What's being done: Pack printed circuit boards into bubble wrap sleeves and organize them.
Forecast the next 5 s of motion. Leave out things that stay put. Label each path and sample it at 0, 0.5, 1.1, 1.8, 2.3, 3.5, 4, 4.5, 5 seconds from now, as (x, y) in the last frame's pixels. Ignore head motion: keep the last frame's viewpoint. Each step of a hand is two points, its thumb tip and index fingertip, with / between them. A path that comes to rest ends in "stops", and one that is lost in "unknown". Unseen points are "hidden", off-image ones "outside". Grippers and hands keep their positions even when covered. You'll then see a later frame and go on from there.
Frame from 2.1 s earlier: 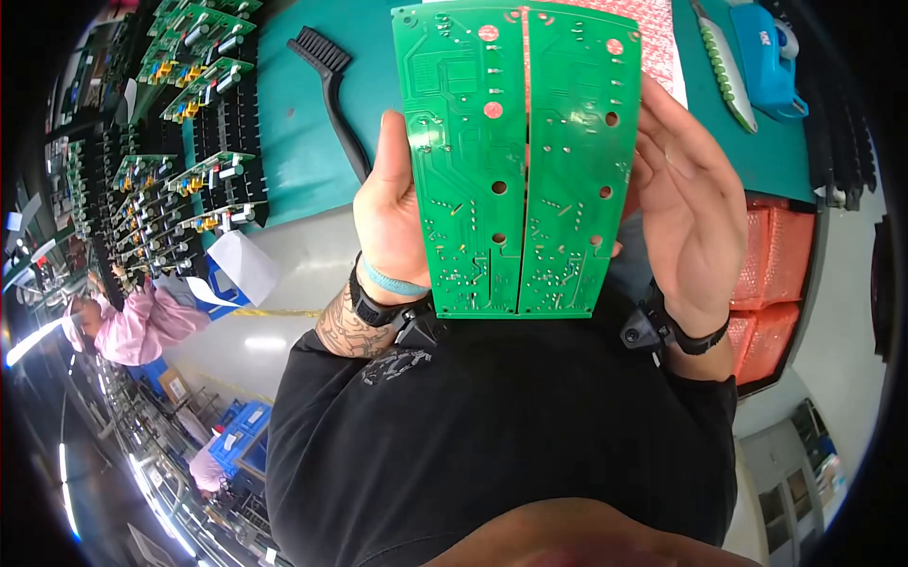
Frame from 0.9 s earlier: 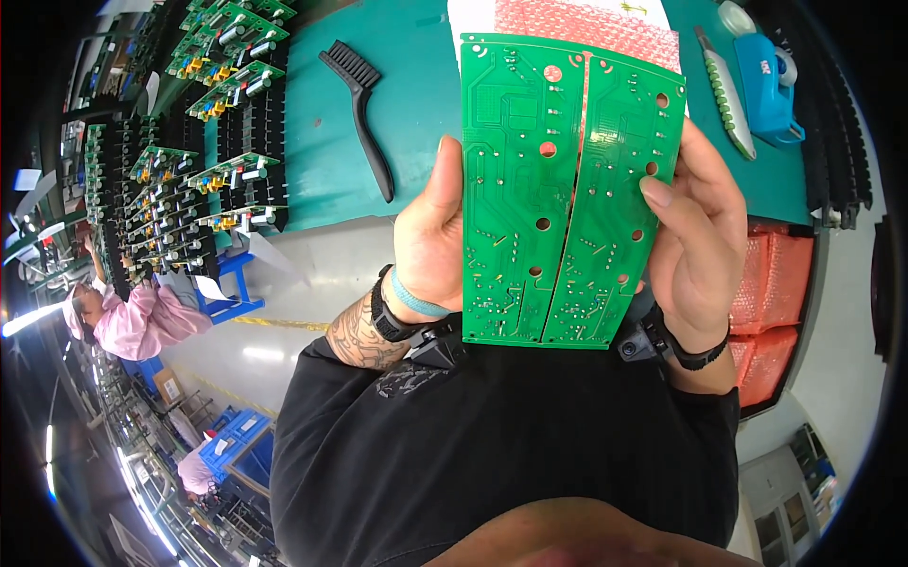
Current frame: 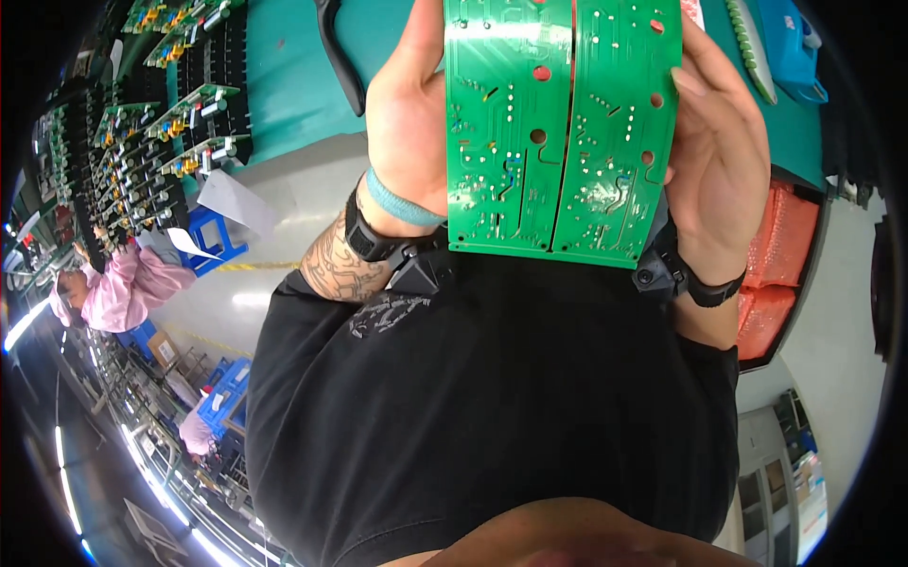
green double circuit board panel: (563, 113) outside (626, 86) (552, 35) (556, 49) (563, 60) (585, 51) (579, 64) (568, 82)
left hand: (397, 9)/(527, 2) (358, 43)/outside outside/(608, 9) (443, 8)/outside (401, 16)/(537, 4) unknown
right hand: (697, 77)/(652, 17) (664, 76)/(620, 24) (742, 36)/outside (692, 12)/outside (727, 64)/outside unknown

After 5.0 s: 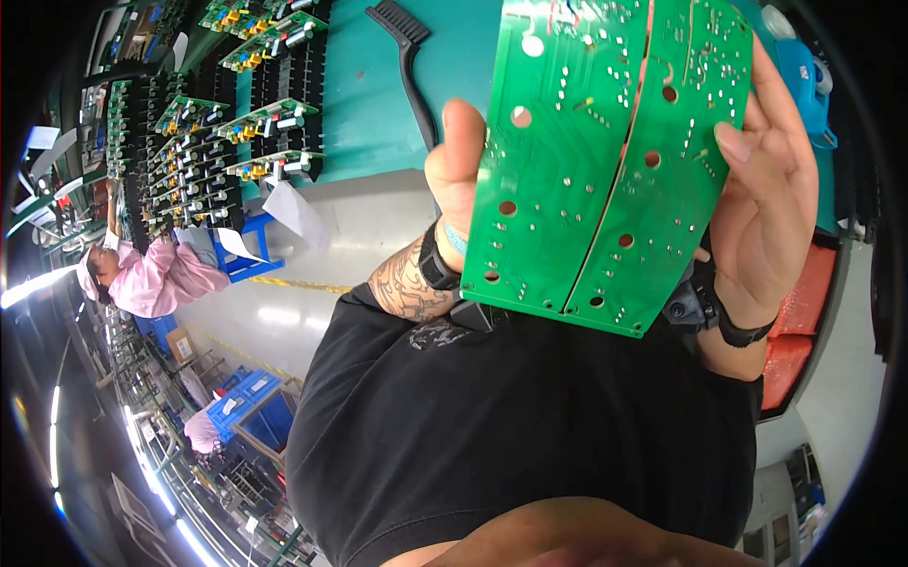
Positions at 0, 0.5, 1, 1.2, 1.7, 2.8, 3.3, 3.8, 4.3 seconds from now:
green double circuit board panel: (613, 149) (600, 125) (735, 137) (758, 50) (609, 30) hidden (831, 155) (869, 205) (842, 173)
pink bubble wrap sheet: hidden hidden (616, 82) (624, 90) (605, 113) (657, 183) (663, 163) (610, 325) (408, 202)
left hand: (426, 114)/(609, 87) (403, 89)/(560, 60) (638, 158)/(643, 84) (588, 150)/(602, 91) (600, 166)/(604, 104) (589, 105)/(578, 75) (677, 181)/(674, 154) (432, 218)/(410, 225) (295, 184)/(299, 143)
right hand: (731, 119)/(716, 32) (713, 128)/(678, 65) (761, 172)/(753, 107) (786, 103)/(783, 42) (646, 67)/(600, 28) unknown

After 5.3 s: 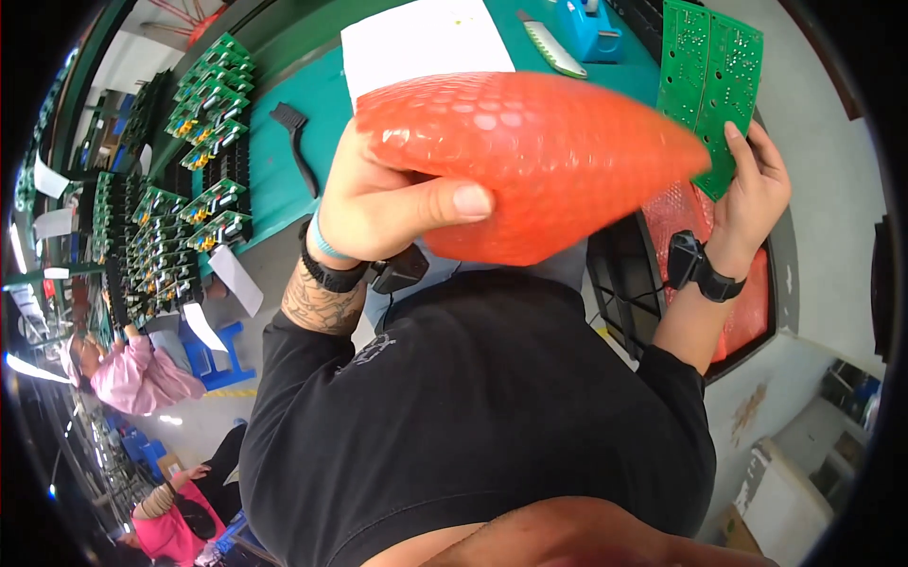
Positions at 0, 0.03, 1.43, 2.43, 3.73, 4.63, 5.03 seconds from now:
green double circuit board panel: (708, 85) (712, 91) hidden (454, 63) stops
pink bubble wrap sheet: (528, 163) (542, 173) (398, 214) (426, 152) (413, 144) (413, 139) (411, 150)
left hand: (475, 168)/(499, 115) (475, 162)/(496, 113) (381, 200)/(393, 189) (365, 165)/(379, 146) (338, 121)/(348, 112) (356, 134)/(353, 121) (360, 168)/(347, 155)
right hand: (733, 125)/(739, 110) (734, 130)/(740, 114) (457, 55)/(450, 50) (476, 60)/(475, 59) (456, 75)/(464, 76) (473, 78)/(467, 69) (500, 111)/(484, 93)

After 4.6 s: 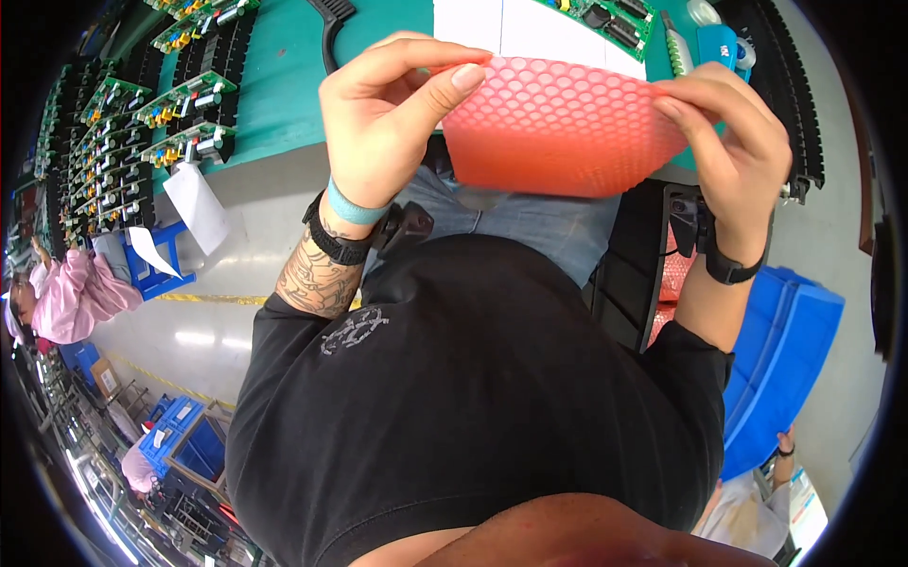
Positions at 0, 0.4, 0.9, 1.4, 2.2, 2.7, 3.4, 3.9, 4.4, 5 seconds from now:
green double circuit board panel: (603, 17) (603, 17) (603, 17) (603, 17) (603, 17) (603, 17) (603, 17) (657, 8) outside outside
pink bubble wrap sheet: (560, 128) (574, 157) (571, 162) (577, 170) (578, 193) (583, 177) (577, 82) (570, 91) (563, 84) (554, 77)
left hand: (472, 75)/(476, 54) (466, 131)/(479, 120) (456, 134)/(468, 130) (472, 147)/(480, 139) (495, 178)/(492, 150) (490, 144)/(491, 126) (502, 76)/(495, 19) (546, 136)/(566, 94) (538, 128)/(557, 91) (539, 122)/(559, 84)
right hand: (664, 99)/(666, 86) (683, 168)/(698, 156) (677, 177)/(699, 177) (679, 195)/(705, 216) (687, 188)/(709, 205) (689, 174)/(709, 169) (619, 44)/(619, 41) outside (568, 12)/outside (591, 4)/outside

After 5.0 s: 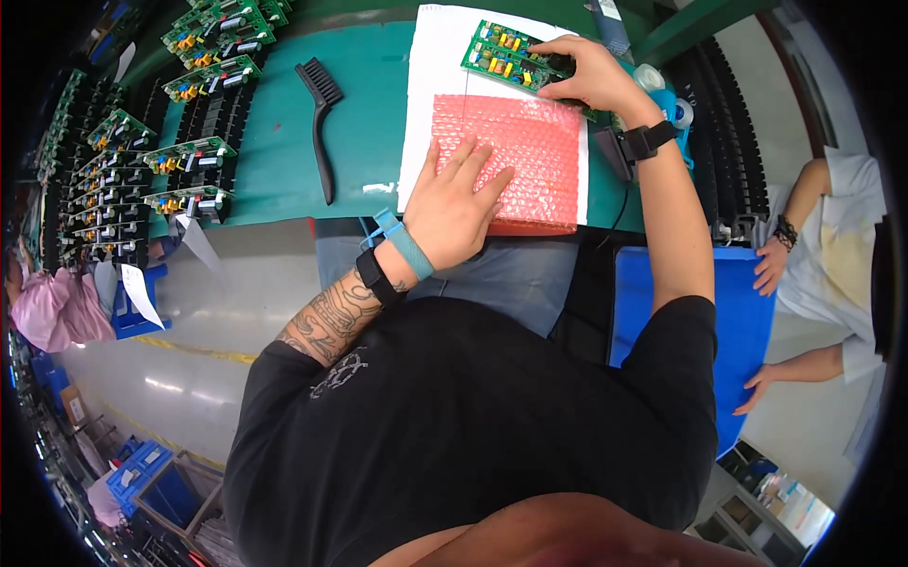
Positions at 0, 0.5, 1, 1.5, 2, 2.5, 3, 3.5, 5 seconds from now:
green double circuit board panel: (525, 62) (486, 91) (474, 116) (486, 120) (490, 118) (490, 120) (502, 130) (501, 134) (765, 112)
pink bubble wrap sheet: (508, 163) (507, 164) (505, 173) (503, 171) (502, 171) (499, 173) (504, 178) (505, 183) (503, 160)
left hand: (494, 203)/(511, 168) (494, 196)/(506, 161) (480, 219)/(477, 184) (468, 224)/(465, 195) (466, 221)/(463, 194) (465, 222)/(462, 195) (459, 216)/(462, 193) stops
right hand: (546, 88)/(535, 48) (554, 143)/(536, 99) (545, 177)/(527, 140) (536, 179)/(521, 148) (532, 177)/(517, 147) (530, 177)/(516, 147) (525, 137)/(509, 88) (526, 148)/(484, 105) (566, 142)/(566, 136)

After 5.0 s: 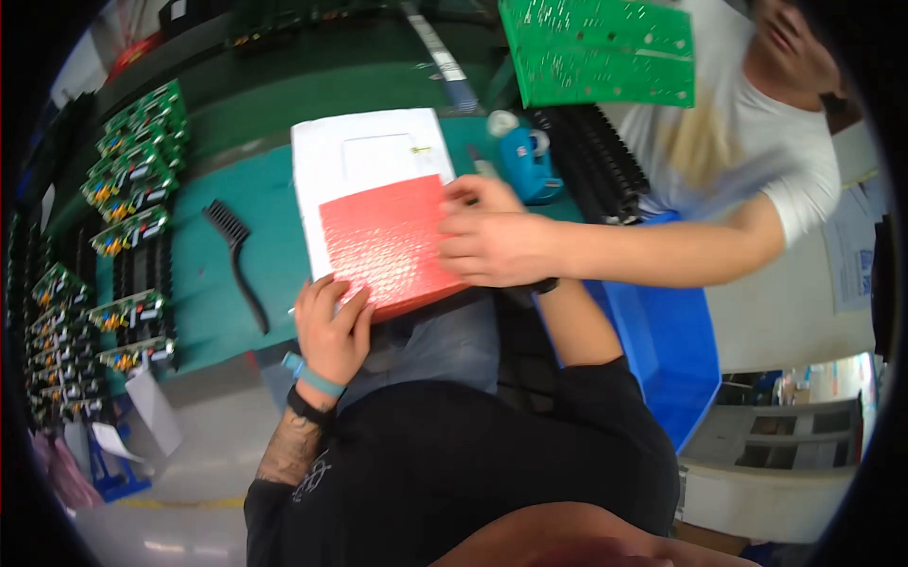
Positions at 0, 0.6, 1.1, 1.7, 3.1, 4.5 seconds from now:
pink bubble wrap sheet: (394, 248) (386, 247) (525, 180) (612, 179) (507, 127) (406, 261)
left hand: (370, 308)/(367, 293) (371, 302)/(363, 274) (410, 306)/(400, 282) (433, 327)/(429, 317) (401, 332)/(397, 326) (463, 373)/(462, 352)
right hand: (444, 210)/(443, 204) (485, 246)/(485, 230) (523, 245)/(516, 223) (577, 247)/(574, 229) (522, 267)/(532, 236) (469, 293)/(451, 248)

